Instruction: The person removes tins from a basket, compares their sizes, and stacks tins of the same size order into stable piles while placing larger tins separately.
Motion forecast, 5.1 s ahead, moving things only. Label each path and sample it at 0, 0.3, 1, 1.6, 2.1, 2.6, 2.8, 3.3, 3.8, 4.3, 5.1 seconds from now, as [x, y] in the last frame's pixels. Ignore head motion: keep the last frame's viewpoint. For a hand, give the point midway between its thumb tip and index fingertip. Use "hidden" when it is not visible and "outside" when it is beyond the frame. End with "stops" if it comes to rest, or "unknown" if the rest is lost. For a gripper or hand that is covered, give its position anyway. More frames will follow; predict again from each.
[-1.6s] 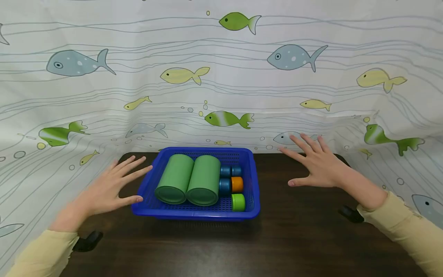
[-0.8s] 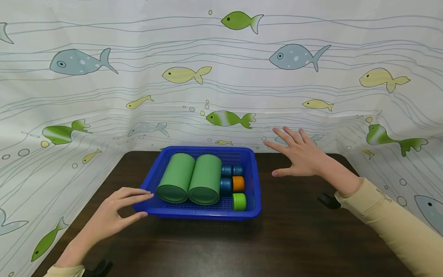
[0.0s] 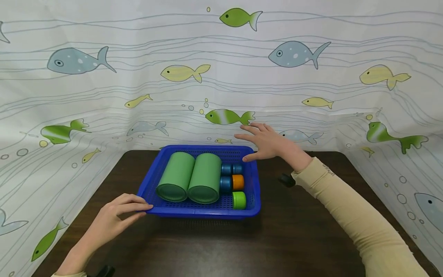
small blue tin: [226, 169] [226, 169] [226, 169] [226, 169] [226, 169] [226, 171] [226, 172] [227, 164] [236, 152] [257, 155] [273, 163]
right hand: [236, 148] [228, 150] [218, 157] [219, 162] [221, 167] [221, 170] [221, 172] [222, 165] [232, 152] [251, 156] [269, 163]

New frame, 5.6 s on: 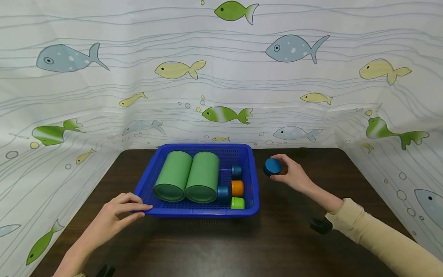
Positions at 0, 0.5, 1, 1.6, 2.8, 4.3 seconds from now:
small blue tin: [273, 167] [270, 174] [269, 181] stops
right hand: [269, 169] [267, 175] [265, 182] [266, 184] [267, 184] [232, 158]

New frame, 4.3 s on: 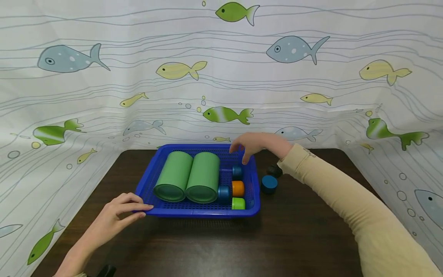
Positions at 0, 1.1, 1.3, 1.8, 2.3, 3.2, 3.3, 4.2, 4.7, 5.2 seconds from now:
small blue tin: [237, 172] [231, 171] [230, 172] [231, 170] [239, 155] [271, 167] [271, 169] [270, 176] stops
right hand: [232, 158] [225, 170] [225, 171] [225, 172] [233, 159] [266, 168] [267, 170] [266, 178] [267, 175] [251, 163]

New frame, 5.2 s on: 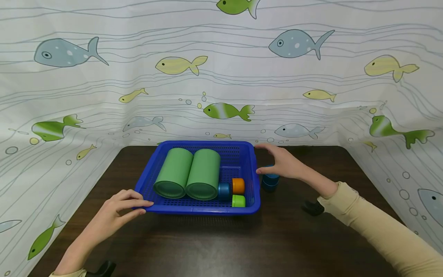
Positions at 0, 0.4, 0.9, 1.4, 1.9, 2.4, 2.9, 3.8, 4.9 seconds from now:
small orange tin: [238, 185] [238, 185] [238, 185] [238, 186] [237, 186] [239, 164] [258, 153] [272, 164] [273, 164]
right hand: [252, 160] [230, 164] [219, 180] [226, 187] [230, 186] [235, 166] [254, 154] [268, 165] [267, 162]

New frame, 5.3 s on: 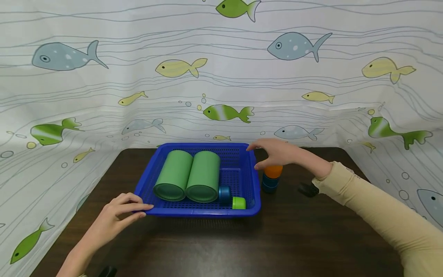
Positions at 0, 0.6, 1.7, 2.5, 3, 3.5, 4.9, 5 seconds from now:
small blue tin: [225, 194] [225, 194] [224, 191] [249, 150] [271, 149] [275, 152] stops
right hand: [248, 160] [222, 176] [220, 192] [245, 152] [267, 151] [271, 154] [272, 157] [273, 157]

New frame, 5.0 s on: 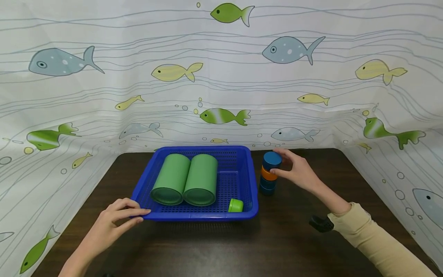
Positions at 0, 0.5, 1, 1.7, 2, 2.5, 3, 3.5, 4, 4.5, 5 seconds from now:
small lime green tin: [236, 205] [236, 205] [236, 205] [236, 205] [236, 205] [236, 205] [236, 206] [236, 205] [227, 184] [243, 156] [262, 145]
right hand: [270, 161] [268, 152] [246, 148] [221, 179] [223, 193] [226, 205] [228, 211] [231, 212] [223, 190] [237, 159] [256, 146]

